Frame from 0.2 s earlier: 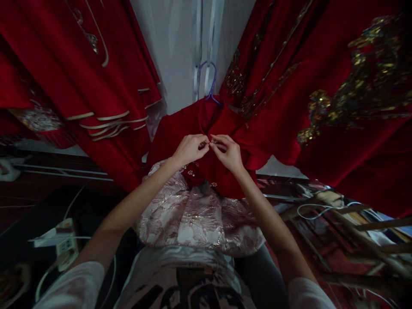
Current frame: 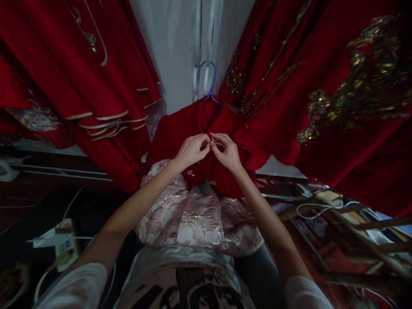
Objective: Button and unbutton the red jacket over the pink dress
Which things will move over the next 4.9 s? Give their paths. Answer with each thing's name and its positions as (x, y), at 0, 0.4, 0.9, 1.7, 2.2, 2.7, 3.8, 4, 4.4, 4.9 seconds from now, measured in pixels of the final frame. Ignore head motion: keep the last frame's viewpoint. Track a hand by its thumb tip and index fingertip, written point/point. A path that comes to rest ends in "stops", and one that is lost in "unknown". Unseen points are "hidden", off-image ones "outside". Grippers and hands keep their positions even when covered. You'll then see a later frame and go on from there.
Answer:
left hand: (209, 146)/(211, 146) (209, 140)/(216, 143) (209, 150)/(217, 147) (204, 145)/(210, 144) (184, 145)/(186, 148) (185, 147)/(188, 149) (187, 152)/(187, 150) (184, 152)/(185, 155) (190, 178)/(192, 177) (188, 173)/(191, 172)
right hand: (212, 144)/(209, 134) (212, 159)/(224, 135) (223, 151)/(223, 142) (228, 160)/(229, 152) (206, 166)/(211, 159) (193, 153)/(194, 150) (196, 154)/(194, 151) (205, 160)/(203, 159) (201, 178)/(204, 174) (197, 177)/(200, 174)

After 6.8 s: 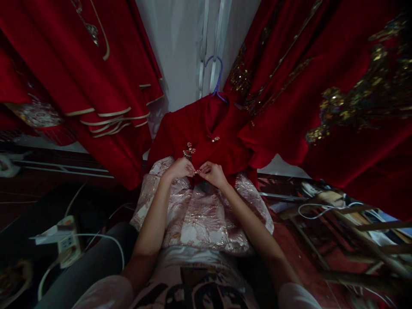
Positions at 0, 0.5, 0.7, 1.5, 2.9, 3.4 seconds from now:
left hand: (192, 175)/(196, 174) (195, 174)/(194, 171) (196, 175)/(193, 173) (199, 174)/(193, 173) (193, 149)/(194, 150) (216, 143)/(214, 131)
right hand: (199, 172)/(200, 171) (210, 161)/(210, 160) (209, 165)/(207, 165) (201, 173)/(201, 170) (208, 179)/(205, 176) (221, 186)/(215, 183)

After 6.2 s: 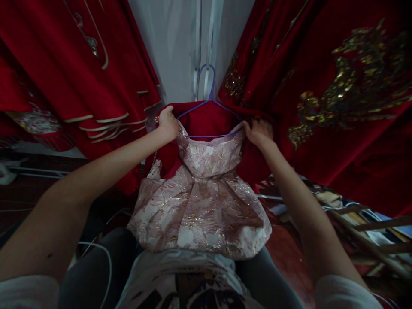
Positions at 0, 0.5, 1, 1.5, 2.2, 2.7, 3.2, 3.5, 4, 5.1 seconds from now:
red jacket with ornate clasps: (207, 123) (208, 132) (205, 138) (167, 155) (167, 155) (167, 155) (167, 155) (167, 155) (167, 155) (166, 161)
right hand: (246, 122)/(251, 121) (249, 117)/(249, 130) (259, 130)/(255, 128) (256, 157)/(253, 152) (265, 139)/(259, 139) (267, 135)/(265, 134) (241, 117)/(242, 115) (239, 118)/(238, 119) stops

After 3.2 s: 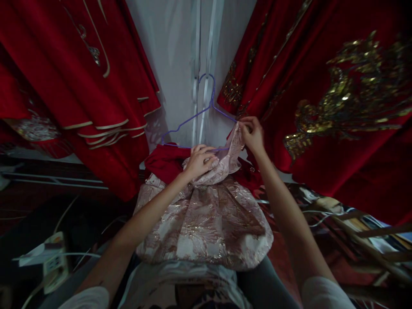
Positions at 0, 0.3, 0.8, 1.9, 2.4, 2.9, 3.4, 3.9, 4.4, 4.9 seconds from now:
red jacket with ornate clasps: (169, 161) (169, 161) (169, 161) (166, 167) (161, 157) (194, 142) (195, 140) (202, 135) stops
pink brocade dress: (206, 209) (205, 208) (202, 206) (201, 202) (201, 202) (203, 206) (195, 222) stops
left hand: (216, 158)/(216, 159) (200, 144)/(201, 145) (148, 143)/(151, 143) (163, 141)/(162, 139) (160, 123)/(159, 132) (206, 112)/(200, 118) (195, 128)/(191, 130) (194, 127)/(190, 129) (196, 128)/(192, 131) (197, 130)/(193, 133)
right hand: (241, 123)/(241, 121) (239, 124)/(237, 125) (241, 123)/(239, 123) (240, 122)/(238, 124) (239, 122)/(239, 125) (242, 119)/(240, 129) (214, 135)/(218, 136) (255, 123)/(260, 116) (260, 143)/(263, 135) (237, 126)/(239, 123)

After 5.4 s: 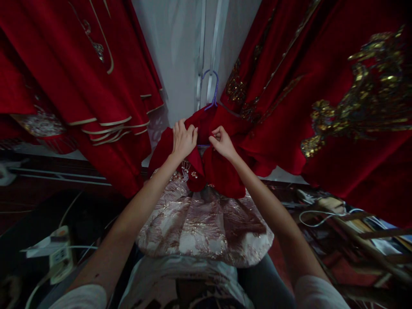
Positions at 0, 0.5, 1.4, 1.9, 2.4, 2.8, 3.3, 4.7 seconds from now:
left hand: (199, 130)/(196, 132) (215, 128)/(210, 137) (209, 149)/(208, 143) (205, 153)/(204, 146) (200, 148)/(201, 145) (210, 150)/(206, 145) (208, 149)/(206, 146) (211, 151)/(213, 150)
right hand: (209, 138)/(213, 135) (216, 143)/(221, 138) (215, 147)/(214, 142) (211, 147)/(210, 143) (212, 150)/(215, 145) (216, 148)/(216, 143) (215, 146)/(211, 142) (213, 148)/(212, 143)

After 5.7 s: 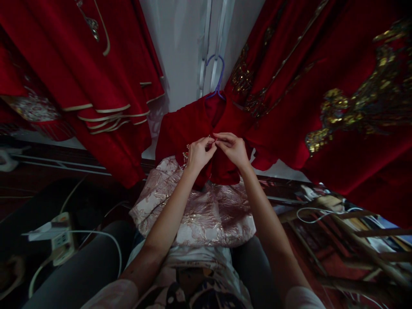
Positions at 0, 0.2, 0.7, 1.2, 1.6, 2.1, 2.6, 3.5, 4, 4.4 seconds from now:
left hand: (214, 145)/(217, 142) (214, 145)/(217, 143) (212, 141)/(216, 139) (206, 139)/(208, 142) (208, 138)/(212, 140) (204, 153)/(205, 145) (206, 136)/(217, 149) (205, 156)/(202, 151) (194, 150)/(187, 143) (192, 151)/(186, 145)
right hand: (217, 142)/(214, 134) (217, 143)/(213, 137) (213, 157)/(226, 133) (218, 153)/(221, 153) (215, 154)/(213, 152) (220, 157)/(221, 156) (231, 150)/(227, 150) (208, 166)/(212, 162) (208, 166)/(209, 162) (208, 166)/(208, 162)

